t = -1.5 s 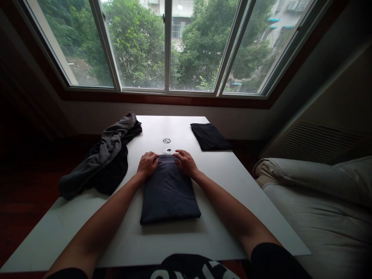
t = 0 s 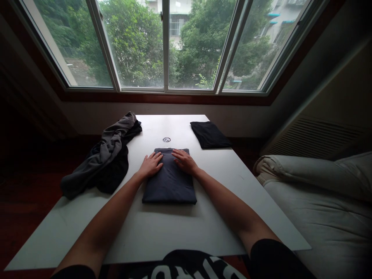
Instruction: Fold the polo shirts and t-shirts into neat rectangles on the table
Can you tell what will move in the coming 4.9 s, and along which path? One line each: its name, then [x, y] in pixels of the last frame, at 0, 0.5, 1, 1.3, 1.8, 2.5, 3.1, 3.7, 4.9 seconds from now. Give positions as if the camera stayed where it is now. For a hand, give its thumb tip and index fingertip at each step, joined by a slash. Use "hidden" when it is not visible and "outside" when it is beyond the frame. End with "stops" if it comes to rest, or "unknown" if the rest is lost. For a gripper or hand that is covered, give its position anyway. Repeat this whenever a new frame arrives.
folded slate-blue shirt: [170, 176] [163, 168] [170, 161] [162, 157] [158, 155] [158, 156] stops
left hand: [162, 164]/[164, 156] [155, 157]/[157, 154] [176, 177]/[178, 166] [167, 168]/[169, 160] stops
right hand: [175, 160]/[170, 154] [169, 168]/[166, 159] [185, 152]/[183, 149] [184, 153]/[181, 153] [181, 160]/[176, 160] [180, 165]/[173, 165] [178, 166]/[173, 168] [177, 167]/[171, 169] [168, 167]/[167, 170]

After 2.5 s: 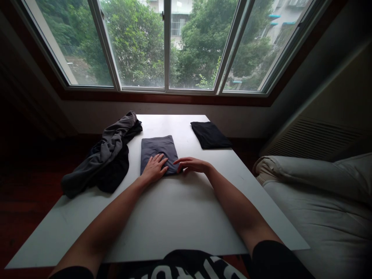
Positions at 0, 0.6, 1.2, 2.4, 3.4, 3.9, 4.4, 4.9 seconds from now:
folded slate-blue shirt: [159, 155] [161, 155] [160, 156] [161, 157] [162, 157] [168, 157] [172, 158] [172, 157]
right hand: [181, 165]/[174, 165] [180, 165]/[174, 167] [178, 166]/[172, 168] [169, 166]/[168, 169] [165, 166]/[167, 156] [175, 156]/[173, 148] [181, 156]/[183, 148] [167, 178]/[162, 164]

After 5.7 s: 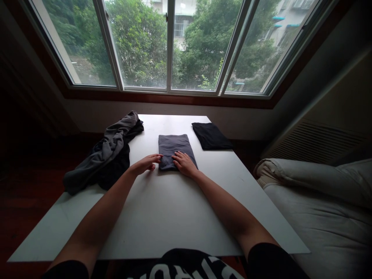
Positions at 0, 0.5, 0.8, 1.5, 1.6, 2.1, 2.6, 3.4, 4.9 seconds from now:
left hand: [161, 157]/[163, 157] [164, 161]/[167, 162] [165, 163]/[170, 162] [167, 162]/[173, 162] [168, 163]/[173, 164] [166, 162]/[170, 165] [162, 161]/[165, 165] [165, 164]/[170, 166] [174, 171]/[175, 161]

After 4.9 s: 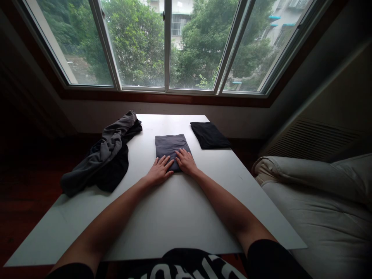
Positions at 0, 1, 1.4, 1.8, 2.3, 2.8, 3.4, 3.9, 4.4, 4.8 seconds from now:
folded slate-blue shirt: [173, 153] [172, 153] [172, 153] [172, 150] [171, 147] [178, 146] [213, 129] [212, 127] [212, 132] [211, 133]
left hand: [173, 171]/[174, 160] [170, 174]/[170, 160] [167, 168]/[169, 168] [165, 162]/[166, 163] [161, 164]/[165, 161] [158, 140]/[159, 140] [201, 92]/[198, 96] [207, 135]/[208, 135] [205, 158]/[207, 153] [170, 158]/[172, 153]
right hand: [176, 158]/[176, 151] [176, 164]/[174, 157] [182, 172]/[180, 166] [181, 166]/[180, 161] [184, 158]/[181, 156] [196, 140]/[196, 140] [234, 99]/[235, 100] [232, 136]/[229, 136] [206, 143]/[207, 137] [205, 147]/[207, 142]

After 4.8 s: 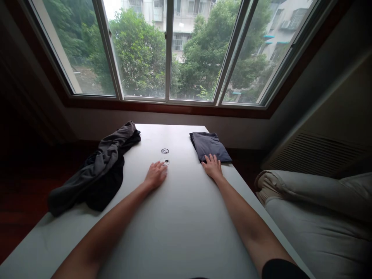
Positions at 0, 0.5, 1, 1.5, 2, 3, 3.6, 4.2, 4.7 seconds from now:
crumpled gray shirt: [98, 164] [97, 167] [97, 168] [138, 167] [164, 196] stops
left hand: [166, 174]/[168, 168] [109, 165]/[101, 161] [100, 162]/[96, 161] [156, 169]/[160, 167] [147, 167]/[148, 165] [138, 170]/[136, 166] stops
right hand: [203, 163]/[206, 156] [204, 163]/[206, 157] [203, 164]/[204, 160] [194, 163]/[193, 162] [177, 173]/[175, 173] [172, 179]/[168, 177] stops

